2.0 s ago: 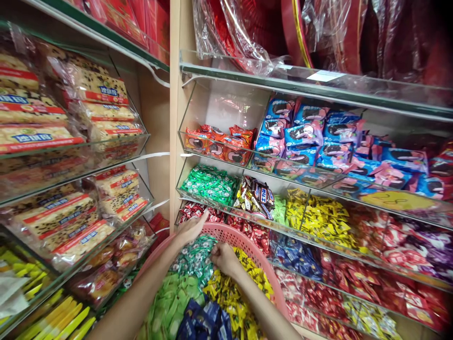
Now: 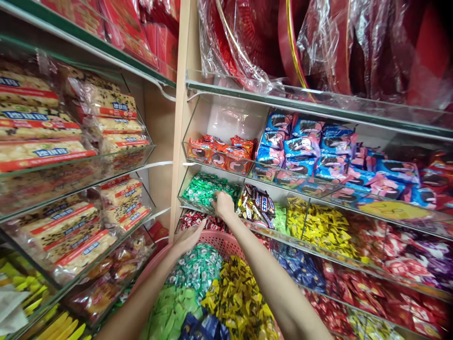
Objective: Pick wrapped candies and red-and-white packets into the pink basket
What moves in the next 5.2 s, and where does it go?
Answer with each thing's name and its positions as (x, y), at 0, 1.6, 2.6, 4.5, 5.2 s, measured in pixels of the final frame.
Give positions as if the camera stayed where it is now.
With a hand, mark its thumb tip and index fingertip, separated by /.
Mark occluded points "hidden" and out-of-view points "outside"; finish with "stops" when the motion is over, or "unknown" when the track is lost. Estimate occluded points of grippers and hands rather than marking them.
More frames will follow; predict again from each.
green-and-white wrapped candy: (214, 198) (207, 230) hidden hidden hidden
right hand: (214, 201)/(214, 196) (214, 235)/(213, 229) (180, 270)/(176, 262) (207, 233)/(202, 233) (191, 257)/(190, 253)

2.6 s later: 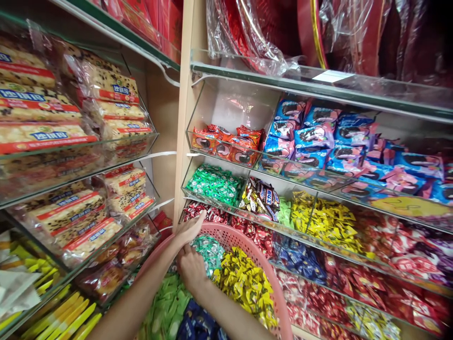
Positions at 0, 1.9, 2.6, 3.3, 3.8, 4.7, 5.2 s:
pink plastic basket: (212, 294) hidden (209, 293) (210, 290) (209, 290) (206, 286) (207, 285)
right hand: (183, 258)/(179, 250) (210, 224)/(205, 223) (194, 247)/(193, 243) (185, 249)/(182, 241) (180, 248)/(177, 246) (220, 192)/(220, 190) (223, 185)/(221, 187)

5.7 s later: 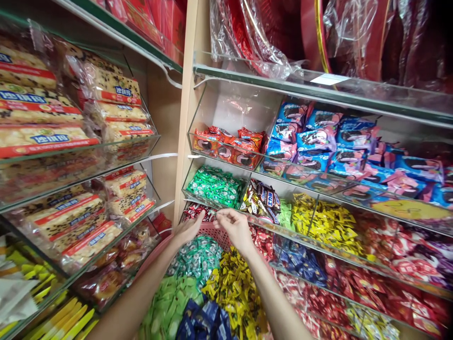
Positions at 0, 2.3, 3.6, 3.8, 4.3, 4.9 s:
pink plastic basket: (209, 294) hidden (209, 296) (209, 297) (211, 300) (220, 317)
green-and-white wrapped candy: hidden hidden (211, 191) (212, 190) (216, 248) hidden
right hand: (218, 214)/(217, 215) (187, 246)/(183, 244) (211, 195)/(212, 193) (213, 194)/(215, 191) (218, 243)/(217, 238) (208, 253)/(209, 257)

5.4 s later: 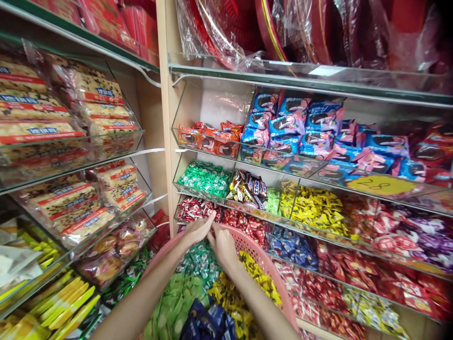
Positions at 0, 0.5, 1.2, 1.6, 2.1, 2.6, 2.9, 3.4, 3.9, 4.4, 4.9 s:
pink plastic basket: (216, 295) (217, 287) (213, 281) (211, 285) (215, 291) (216, 292) (215, 296) (215, 296) (214, 295) (216, 292) (218, 291)
green-and-white wrapped candy: hidden hidden hidden hidden (205, 181) (211, 192) (213, 233) hidden hidden hidden hidden
left hand: (213, 215)/(209, 229) (219, 215)/(215, 226) (216, 220)/(211, 220) (203, 187)/(203, 184) (202, 187)/(204, 185) (213, 189)/(213, 189) (214, 231)/(214, 231) unknown
right hand: (211, 232)/(210, 231) (225, 220)/(226, 228) (223, 218)/(224, 226) (226, 219)/(226, 227) (229, 220)/(230, 228) (231, 221)/(231, 229) (229, 221)/(230, 229) (230, 222)/(230, 230) (227, 223)/(228, 230) (232, 223)/(232, 232) (234, 224)/(234, 232)

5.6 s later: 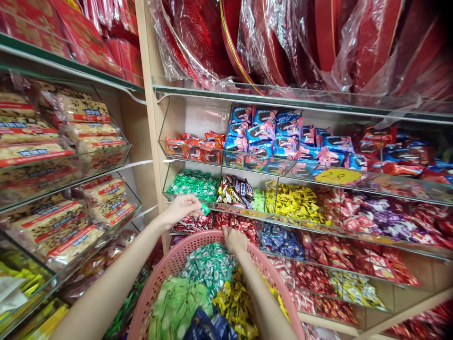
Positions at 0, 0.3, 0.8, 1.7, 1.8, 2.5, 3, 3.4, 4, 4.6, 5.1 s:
green-and-white wrapped candy: (205, 209) (209, 245) (210, 244) hidden hidden hidden hidden hidden hidden hidden hidden
green-and-white wrapped candy: hidden hidden hidden hidden hidden (185, 177) (197, 194) (207, 240) hidden hidden hidden
left hand: (205, 206)/(200, 208) (214, 244)/(211, 244) (210, 245)/(211, 247) (192, 187)/(193, 187) (187, 181)/(188, 180) (186, 173)/(188, 174) (196, 190)/(196, 192) (206, 238)/(206, 239) (211, 242)/(211, 244) (214, 222)/(208, 236) (211, 225)/(206, 235)

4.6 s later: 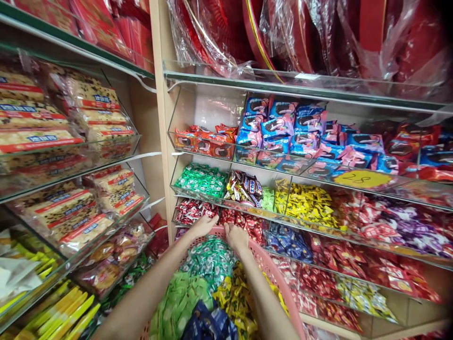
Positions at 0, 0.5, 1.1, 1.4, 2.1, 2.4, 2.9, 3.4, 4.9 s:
pink plastic basket: (219, 297) (216, 292) (209, 289) (206, 290) (210, 290) (210, 292) (214, 298) (214, 300) (215, 292)
green-and-white wrapped candy: hidden hidden hidden hidden (197, 172) (208, 218) (223, 241) hidden hidden
left hand: (219, 218)/(213, 231) (216, 220)/(211, 230) (209, 219)/(205, 230) (204, 219)/(199, 230) (206, 217)/(201, 228) (207, 218)/(203, 227) (212, 220)/(208, 228) stops
right hand: (225, 222)/(227, 230) (225, 222)/(225, 225) (209, 186)/(208, 188) (209, 186)/(208, 188) (202, 178)/(200, 177) (215, 219)/(208, 212) (221, 237)/(222, 239) (219, 236)/(222, 235) (220, 219)/(218, 220)

